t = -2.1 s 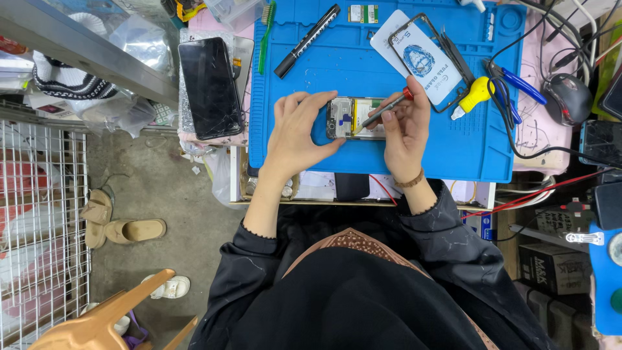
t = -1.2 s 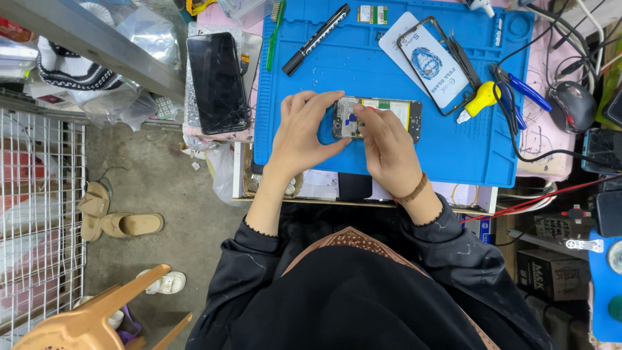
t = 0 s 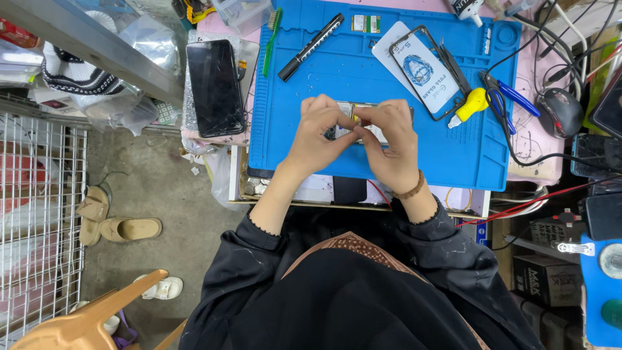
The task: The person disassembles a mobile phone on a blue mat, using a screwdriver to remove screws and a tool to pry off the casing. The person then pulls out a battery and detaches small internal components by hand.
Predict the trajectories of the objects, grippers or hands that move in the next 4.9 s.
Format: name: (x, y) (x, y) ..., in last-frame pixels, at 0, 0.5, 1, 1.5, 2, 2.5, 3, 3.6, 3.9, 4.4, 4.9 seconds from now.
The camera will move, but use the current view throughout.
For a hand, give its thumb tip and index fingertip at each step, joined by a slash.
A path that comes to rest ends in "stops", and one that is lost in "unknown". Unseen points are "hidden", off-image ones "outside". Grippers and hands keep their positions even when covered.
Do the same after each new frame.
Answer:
screwdriver with red cap: (358, 122) (353, 122) (351, 132) (349, 123) (351, 121) (364, 122) (382, 106) (418, 101) (417, 103) (408, 105) (377, 87)
left hand: (361, 134)/(356, 129) (357, 139)/(351, 132) (356, 142)/(347, 136) (357, 138)/(349, 128) (358, 139)/(349, 127) (355, 145)/(340, 129) (347, 132)/(346, 126) (313, 94)/(315, 89) (313, 97)/(313, 90) (338, 155)/(338, 104) (336, 150)/(338, 100)
right hand: (357, 129)/(357, 112) (354, 135)/(351, 115) (355, 136)/(347, 124) (350, 134)/(342, 114) (351, 135)/(353, 117) (361, 131)/(363, 105) (383, 108)/(409, 77) (425, 101)/(454, 97) (422, 103)/(451, 95) (412, 106)/(427, 106) (416, 103)/(412, 99)

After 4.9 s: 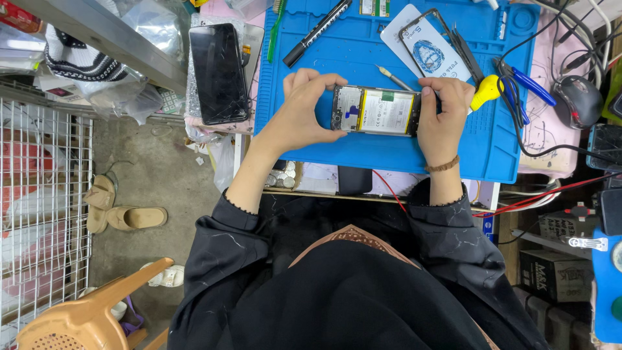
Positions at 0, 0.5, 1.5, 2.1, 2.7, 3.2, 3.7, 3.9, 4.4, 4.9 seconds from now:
opened smartphone with exposed battery: (376, 111) (377, 106) (373, 101) (368, 109) (367, 117) (365, 118) (363, 118) (363, 117) (361, 114) (366, 111)
metal shield plate with blue sticker: (348, 108) (351, 101) (351, 95) (366, 80) (368, 86) (367, 87) (368, 87) (369, 87) (369, 83) (372, 79)
left hand: (342, 138)/(344, 85) (343, 129)/(345, 73) (349, 121)/(343, 54) (362, 104)/(355, 55) (362, 112)/(361, 56) (358, 114)/(359, 62) (357, 108)/(362, 63) (357, 107)/(361, 65) (360, 97)/(370, 82) (363, 95)/(369, 90)
right hand: (425, 88)/(421, 84) (425, 91)/(422, 83) (370, 130)/(378, 78) (383, 105)/(386, 89) (383, 104)/(380, 96) (379, 110)/(377, 97) (377, 114)/(380, 105) (377, 113)/(381, 105) (377, 111)/(379, 100) (373, 99)/(377, 68)

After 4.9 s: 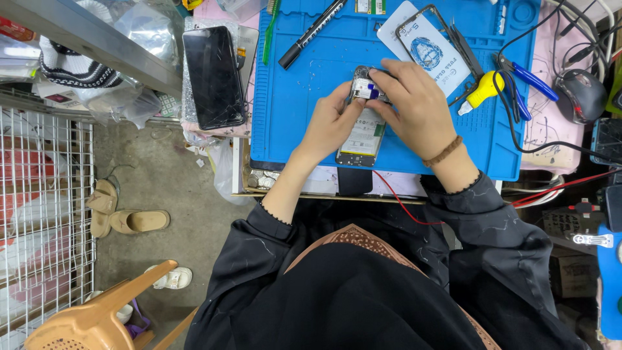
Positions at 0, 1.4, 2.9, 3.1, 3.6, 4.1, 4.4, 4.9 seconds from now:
opened smartphone with exposed battery: (364, 118) (364, 124) (361, 131) (360, 131) (367, 128) (358, 116) (359, 102) (360, 95)
screwdriver with red cap: (383, 79) (383, 79) (383, 79) (383, 79) (383, 79) (418, 94) (411, 94) (419, 105)
metal shield plate with blue sticker: (368, 88) (370, 93) (365, 98) (364, 97) (378, 104) (358, 86) (352, 75) (360, 84)
left hand: (361, 99)/(368, 94) (360, 98)/(369, 94) (361, 101)/(369, 102) (363, 99)/(371, 100) (362, 106)/(370, 96) (341, 95)/(351, 85) (339, 93)/(344, 75) (345, 102)/(345, 75)
right hand: (371, 105)/(374, 73) (378, 110)/(385, 81) (372, 102)/(376, 84) (372, 101)/(375, 85) (371, 118)/(399, 92) (412, 99)/(416, 86) (409, 103)/(411, 93) (418, 115)/(414, 102)

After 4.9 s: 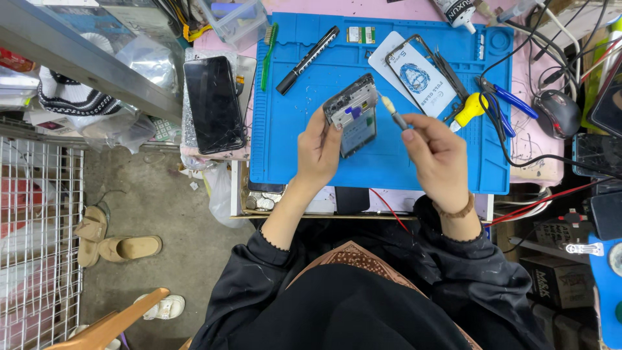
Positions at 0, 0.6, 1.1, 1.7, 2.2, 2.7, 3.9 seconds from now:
opened smartphone with exposed battery: (352, 118) (363, 122) (369, 120) (381, 120) (373, 117) (374, 114) (377, 111)
screwdriver with red cap: (408, 127) (397, 150) (409, 153) (439, 158) (430, 152) (424, 141) (436, 141)
metal shield plate with blue sticker: (352, 107) (364, 114) (371, 118) (383, 120) (375, 116) (375, 112) (381, 108)
left hand: (338, 124)/(337, 99) (350, 129)/(352, 104) (354, 136)/(361, 107) (366, 136)/(377, 106) (359, 129)/(366, 101) (359, 130)/(366, 94) (362, 128)/(373, 88)
right hand: (407, 135)/(403, 122) (395, 151)/(383, 140) (412, 154)/(388, 152) (414, 160)/(425, 139) (409, 147)/(419, 139) (411, 141)/(409, 138) (424, 136)/(415, 129)

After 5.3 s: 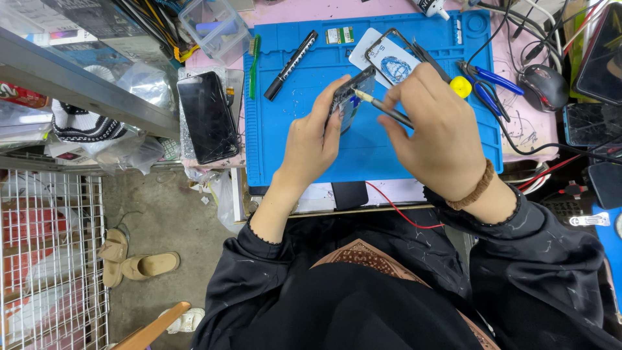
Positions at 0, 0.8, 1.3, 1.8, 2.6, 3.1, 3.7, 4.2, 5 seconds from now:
opened smartphone with exposed battery: (350, 101) (342, 101) (334, 108) (330, 120) (330, 125) (332, 128) (334, 126) (339, 125) (344, 113)
screwdriver with red cap: (394, 114) (382, 110) (394, 101) (367, 88) (378, 96) (386, 102) stops
metal shield plate with blue sticker: (353, 94) (344, 93) (329, 89) (316, 98) (311, 96) (306, 94) (372, 45) (380, 70) (381, 72)
left hand: (338, 112)/(341, 76) (332, 111)/(331, 76) (318, 112)/(309, 78) (311, 113)/(301, 85) (306, 107)/(301, 90) (304, 105)/(303, 91) (318, 114)/(307, 92) (328, 125)/(319, 97) (340, 134)/(337, 106)
right hand: (383, 123)/(394, 108) (376, 114)/(388, 108) (387, 104)/(390, 92) (370, 95)/(369, 86) (357, 90)/(361, 89) (324, 96)/(317, 80) (386, 49)/(383, 47) (379, 76)/(377, 62) (361, 102)/(368, 80)

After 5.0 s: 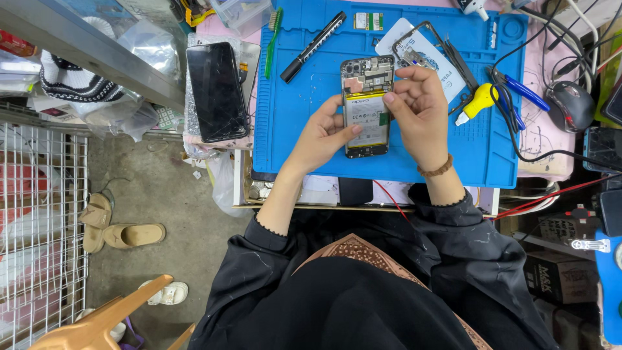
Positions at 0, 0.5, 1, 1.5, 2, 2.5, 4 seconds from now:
left hand: (360, 128)/(359, 97) (361, 129)/(359, 99) (360, 131)/(357, 108) (359, 130)/(353, 106) (358, 132)/(353, 111) (362, 122)/(355, 102) (361, 124)/(357, 101)
right hand: (389, 97)/(400, 74) (384, 117)/(392, 106) (378, 120)/(392, 105) (385, 116)/(391, 100) (384, 115)/(388, 104) (386, 108)/(388, 97) (377, 92)/(385, 87)

